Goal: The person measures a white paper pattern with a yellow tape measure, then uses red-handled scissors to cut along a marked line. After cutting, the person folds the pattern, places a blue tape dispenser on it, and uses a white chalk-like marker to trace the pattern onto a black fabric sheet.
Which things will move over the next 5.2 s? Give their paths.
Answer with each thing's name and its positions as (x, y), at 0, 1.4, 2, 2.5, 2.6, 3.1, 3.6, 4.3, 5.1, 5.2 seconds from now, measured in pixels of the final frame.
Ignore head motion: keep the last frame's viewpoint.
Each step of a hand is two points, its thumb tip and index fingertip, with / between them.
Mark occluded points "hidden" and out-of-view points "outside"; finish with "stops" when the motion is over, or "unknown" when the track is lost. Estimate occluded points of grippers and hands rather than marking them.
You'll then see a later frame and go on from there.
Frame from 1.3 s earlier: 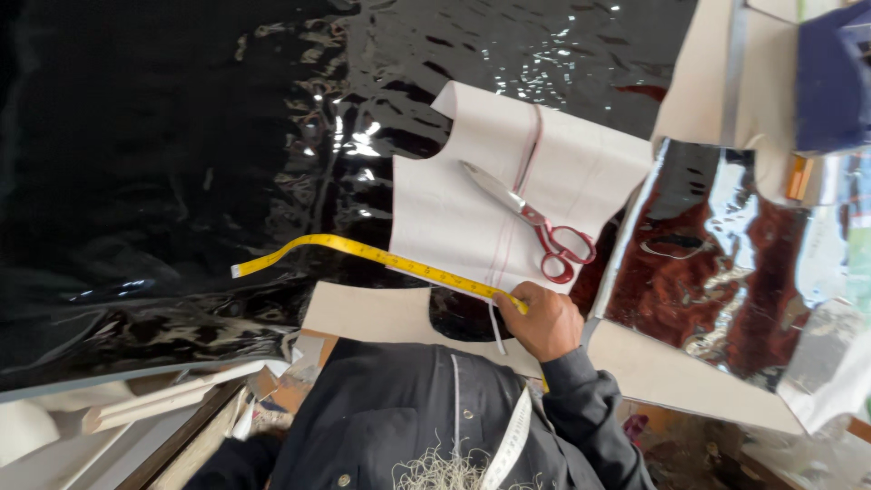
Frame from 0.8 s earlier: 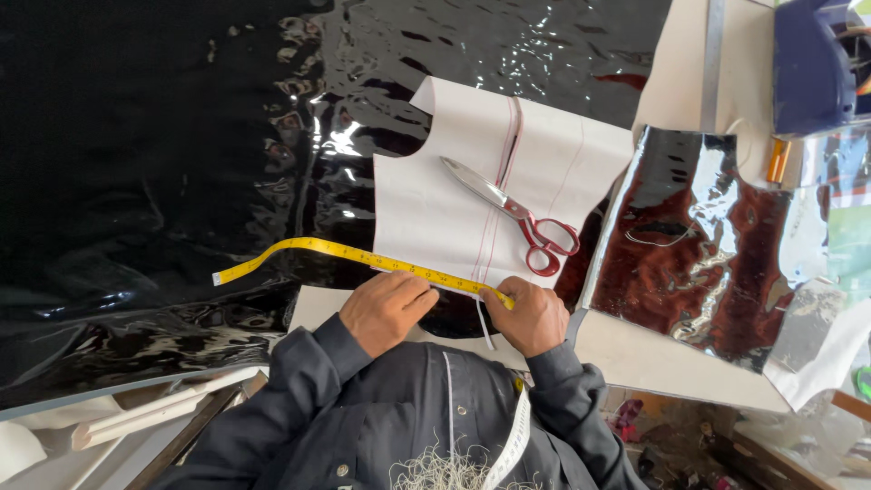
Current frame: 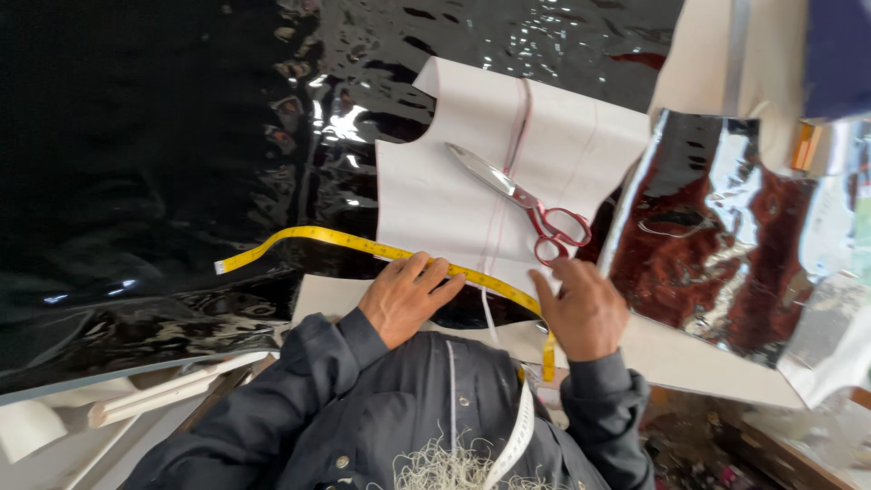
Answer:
right hand: (536, 275)/(552, 270) (528, 231)/(544, 200) (549, 248)/(554, 229) (548, 246)/(552, 227) (548, 244)/(552, 226) (521, 292)/(519, 277) (503, 301)/(498, 287) (508, 302)/(497, 285) stops

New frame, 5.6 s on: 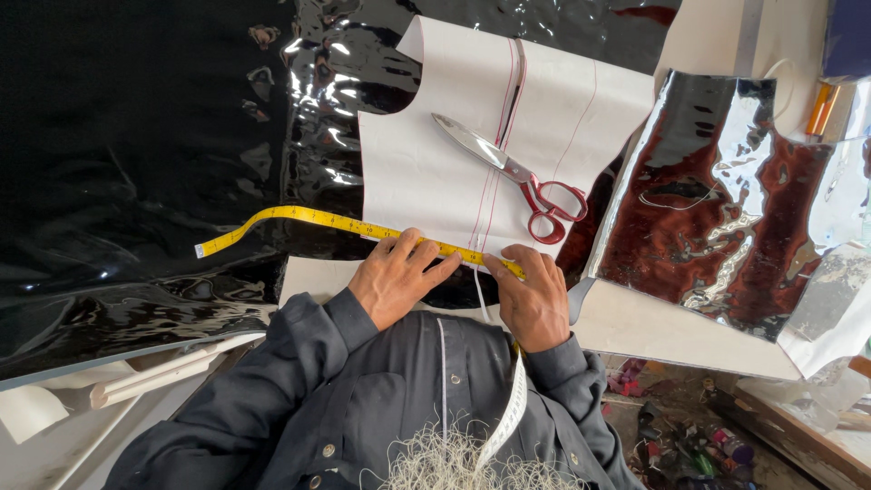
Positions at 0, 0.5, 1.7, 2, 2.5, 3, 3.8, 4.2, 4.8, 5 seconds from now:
yellow tape measure: (380, 233) (382, 238) (375, 235) (374, 238) (347, 255) (382, 322) stops
red-handled scissors: (516, 170) (516, 170) (516, 170) (516, 170) (516, 170) (521, 183) (695, 201) (698, 222) stops
white paper pattern piece with curved armhole: (435, 139) (435, 139) (435, 139) (435, 139) (435, 139) (442, 155) (449, 161) (439, 141) (370, 116) (348, 92)
white paper pattern piece with red center line: (572, 133) (572, 133) (572, 133) (572, 133) (572, 133) (572, 133) (558, 193) (550, 190) (572, 196) (559, 173)
left hand: (424, 272)/(455, 252) (424, 273)/(453, 253) (429, 270)/(463, 251) (429, 273)/(462, 251) (399, 272)/(420, 249) (356, 154)/(371, 144) (441, 181)/(458, 153) (451, 182)/(472, 133) (461, 247)/(466, 234) (418, 213)/(427, 165)
right hand: (502, 281)/(487, 256) (501, 280)/(488, 258) (496, 271)/(489, 254) (496, 273)/(491, 253) (484, 309)/(475, 299) (524, 210)/(538, 177) (678, 213)/(700, 200) (620, 147)/(687, 117) (632, 196)/(671, 167) (636, 191)/(669, 173)

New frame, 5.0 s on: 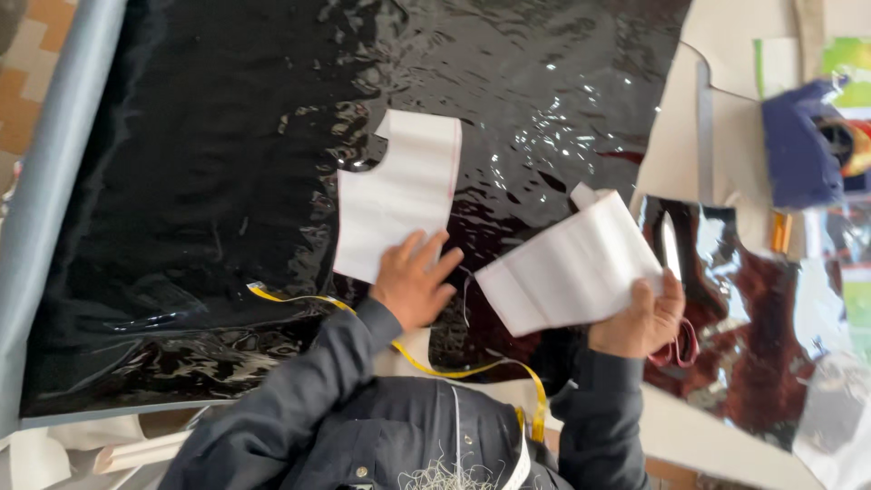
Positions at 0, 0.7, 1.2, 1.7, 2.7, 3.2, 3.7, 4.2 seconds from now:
white paper pattern piece with curved armhole: (406, 195) (394, 146) stops
white paper pattern piece with red center line: (572, 265) (653, 291) (601, 310) (550, 319) (461, 293) (481, 279) (468, 300) (484, 289)
left hand: (451, 290)/(460, 251) (513, 359)/(508, 338) (480, 300)/(488, 260) (456, 318)/(467, 290) (385, 257)/(375, 237) (340, 274)/(365, 267) (364, 303)/(385, 293) (375, 304)/(394, 296)
right hand: (638, 281)/(665, 268) (669, 332)/(711, 312) (604, 343)/(636, 318) (582, 347)/(633, 317) (575, 288)/(577, 275) (618, 343)/(606, 331) (522, 382)/(520, 355) (556, 363)/(556, 341)

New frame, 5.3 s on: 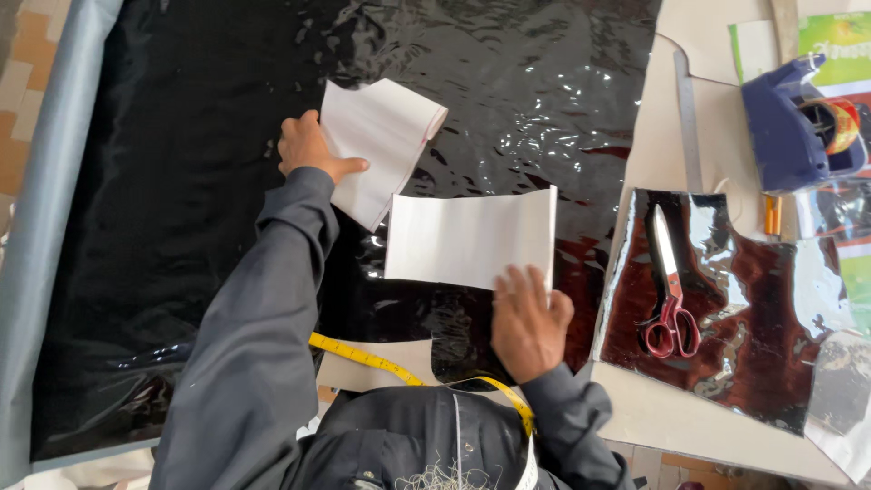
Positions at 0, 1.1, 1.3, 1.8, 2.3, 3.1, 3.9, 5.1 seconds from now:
white paper pattern piece with curved armhole: (377, 146) (441, 282) (444, 281) (442, 274) (447, 275) (455, 268) (433, 269) (439, 266)
white paper pattern piece with red center line: (472, 240) (507, 190) stops
left hand: (364, 167)/(311, 118) (397, 321)/(436, 309) (397, 338)/(425, 305) (390, 301)/(398, 264) (384, 307)/(384, 253) (377, 300)/(375, 251) (416, 281)/(397, 236) (419, 279)/(399, 229)
right hand: (509, 301)/(503, 278) (485, 322)/(473, 298) (479, 313)/(485, 275) (512, 294)/(519, 264) (542, 308)/(564, 274) (546, 307)/(579, 276) (526, 295)/(558, 264) (511, 289)/(541, 257)

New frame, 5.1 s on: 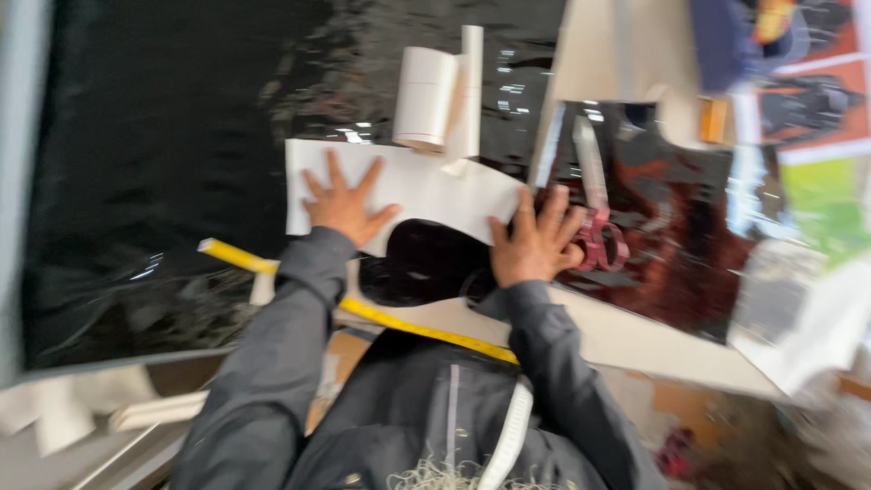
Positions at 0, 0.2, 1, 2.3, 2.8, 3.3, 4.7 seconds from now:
white paper pattern piece with curved armhole: (401, 191) (398, 182) (376, 184) (393, 190) (371, 180) (366, 174) (363, 190)
white paper pattern piece with red center line: (440, 98) (440, 98) (440, 98) (440, 98) (433, 68) (511, 68) (511, 68)
blue tape dispenser: (735, 30) (735, 30) (735, 30) (735, 30) (735, 30) (735, 30) (758, 8)
white tailor's chalk: hidden hidden hidden hidden (419, 143) (628, 140) hidden
glossy cut fabric panel with gray backing: (653, 225) (653, 225) (674, 204) (596, 189) stops
left hand: (397, 213)/(377, 162) (397, 208)/(378, 153) (394, 212)/(371, 160) (408, 217)/(389, 162) (396, 211)/(376, 155) (414, 214)/(393, 153) (402, 224)/(385, 167)
right hand: (488, 222)/(520, 188) (501, 228)/(534, 196) (639, 255)/(657, 260) (663, 291)/(700, 265) (411, 151)/(409, 135) (634, 147)/(644, 129) (744, 46)/(819, 43)

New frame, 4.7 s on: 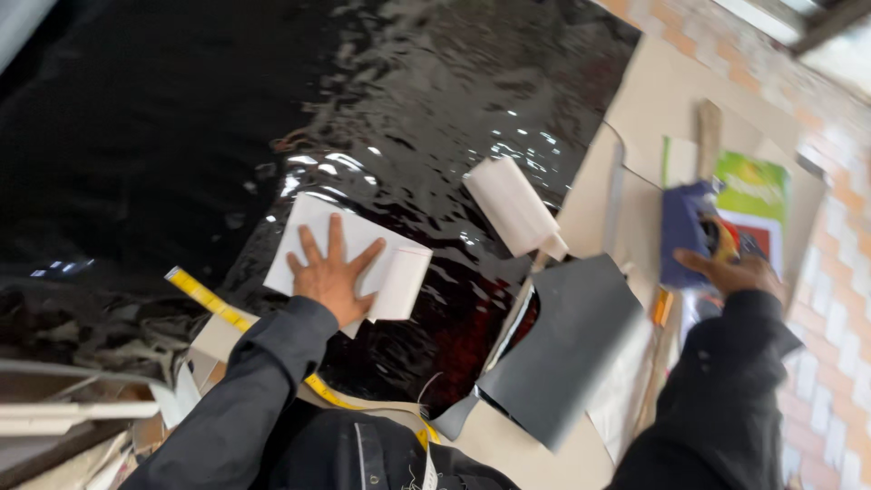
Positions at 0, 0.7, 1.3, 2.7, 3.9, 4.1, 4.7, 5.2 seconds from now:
white paper pattern piece with curved armhole: (354, 259) (354, 261) (352, 267) (363, 267) (378, 272) stops
blue tape dispenser: (694, 234) (687, 268) (334, 206) (423, 274) (437, 282) stops
white tailor's chalk: hidden hidden hidden hidden (380, 193) (356, 194) (331, 193) (356, 202)
left hand: (376, 301)/(380, 242) (386, 303)/(378, 244) (406, 307)/(388, 246) (382, 289)/(345, 228) (344, 268)/(347, 228) (344, 270)/(348, 230) (340, 273)/(344, 231) (334, 271)/(339, 229)
right hand: (681, 257)/(724, 274) (707, 291)/(704, 302) (344, 261)/(357, 193) (437, 322)/(456, 264) (380, 197)/(377, 184) (358, 196)/(355, 184) (334, 195)/(329, 181) (357, 205)/(353, 193)

